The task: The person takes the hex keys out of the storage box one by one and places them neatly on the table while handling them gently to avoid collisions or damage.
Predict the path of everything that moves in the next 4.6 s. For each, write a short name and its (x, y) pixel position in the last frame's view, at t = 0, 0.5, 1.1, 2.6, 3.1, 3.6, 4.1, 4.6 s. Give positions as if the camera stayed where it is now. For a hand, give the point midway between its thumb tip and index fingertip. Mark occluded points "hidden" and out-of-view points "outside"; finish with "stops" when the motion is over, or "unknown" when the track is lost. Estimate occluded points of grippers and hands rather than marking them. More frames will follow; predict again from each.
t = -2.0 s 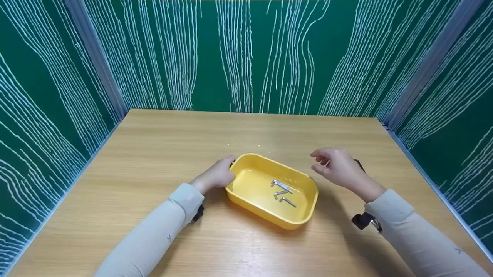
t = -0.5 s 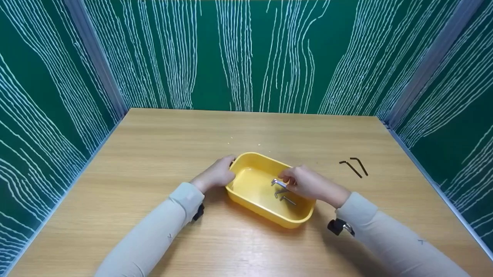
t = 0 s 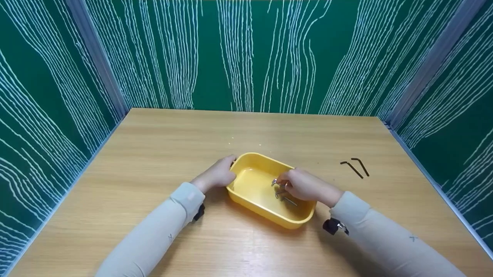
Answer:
silver hex key: (278, 185) (275, 189) (275, 189) (279, 175) (285, 170) (293, 167) (299, 165) (307, 163)
right hand: (292, 186) (286, 186) (286, 192) (293, 177) (298, 172) (306, 170) (313, 168) (320, 166)

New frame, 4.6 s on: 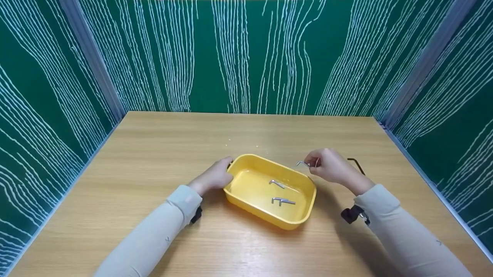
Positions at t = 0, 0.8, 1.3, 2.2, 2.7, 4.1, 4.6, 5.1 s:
silver hex key: (303, 163) (316, 161) (322, 160) (336, 160) (340, 163) (342, 169) (342, 169) (346, 174)
right hand: (317, 167) (328, 165) (335, 162) (348, 163) (354, 167) stops

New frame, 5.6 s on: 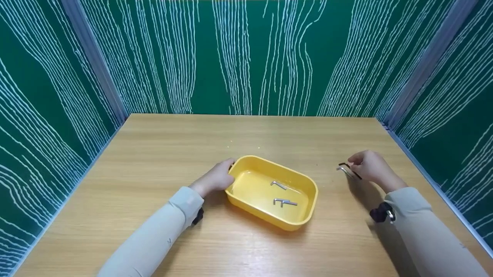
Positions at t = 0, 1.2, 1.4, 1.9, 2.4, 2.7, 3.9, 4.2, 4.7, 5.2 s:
right hand: (360, 164) (342, 160) (339, 160) (331, 160) (322, 164) (317, 167) (293, 183) (290, 188) (288, 195) (287, 197)

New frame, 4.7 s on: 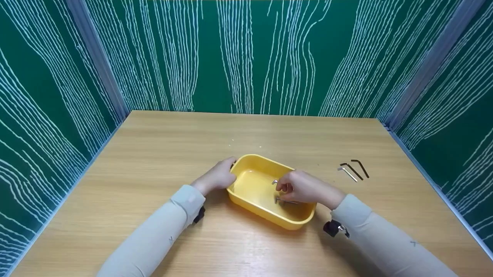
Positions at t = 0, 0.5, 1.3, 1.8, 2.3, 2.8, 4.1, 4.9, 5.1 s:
silver hex key: (280, 199) (278, 199) (278, 197) (279, 193) (281, 188) (285, 183) (303, 169) (314, 165) (317, 165)
right hand: (289, 195) (288, 197) (289, 196) (288, 193) (293, 189) (296, 184) (314, 171) (325, 165) (328, 165)

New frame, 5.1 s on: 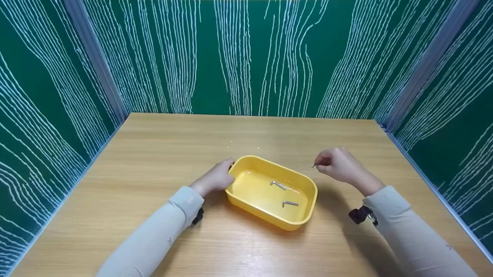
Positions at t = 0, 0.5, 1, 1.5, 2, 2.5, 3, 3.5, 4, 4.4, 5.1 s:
silver hex key: (314, 165) (320, 165) (326, 166) (331, 169) (335, 171) (336, 175) (336, 176) (336, 175) (341, 178) stops
right hand: (325, 165) (331, 166) (337, 167) (342, 169) (347, 172) (347, 175) (347, 176) (348, 175) (349, 170) (345, 164) (331, 162)

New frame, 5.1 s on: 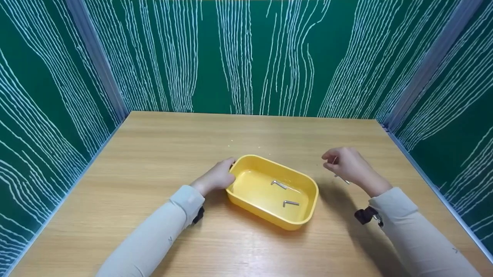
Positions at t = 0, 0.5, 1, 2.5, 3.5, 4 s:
right hand: (333, 161) (327, 163) (321, 166) (304, 187) (298, 199) (297, 202)

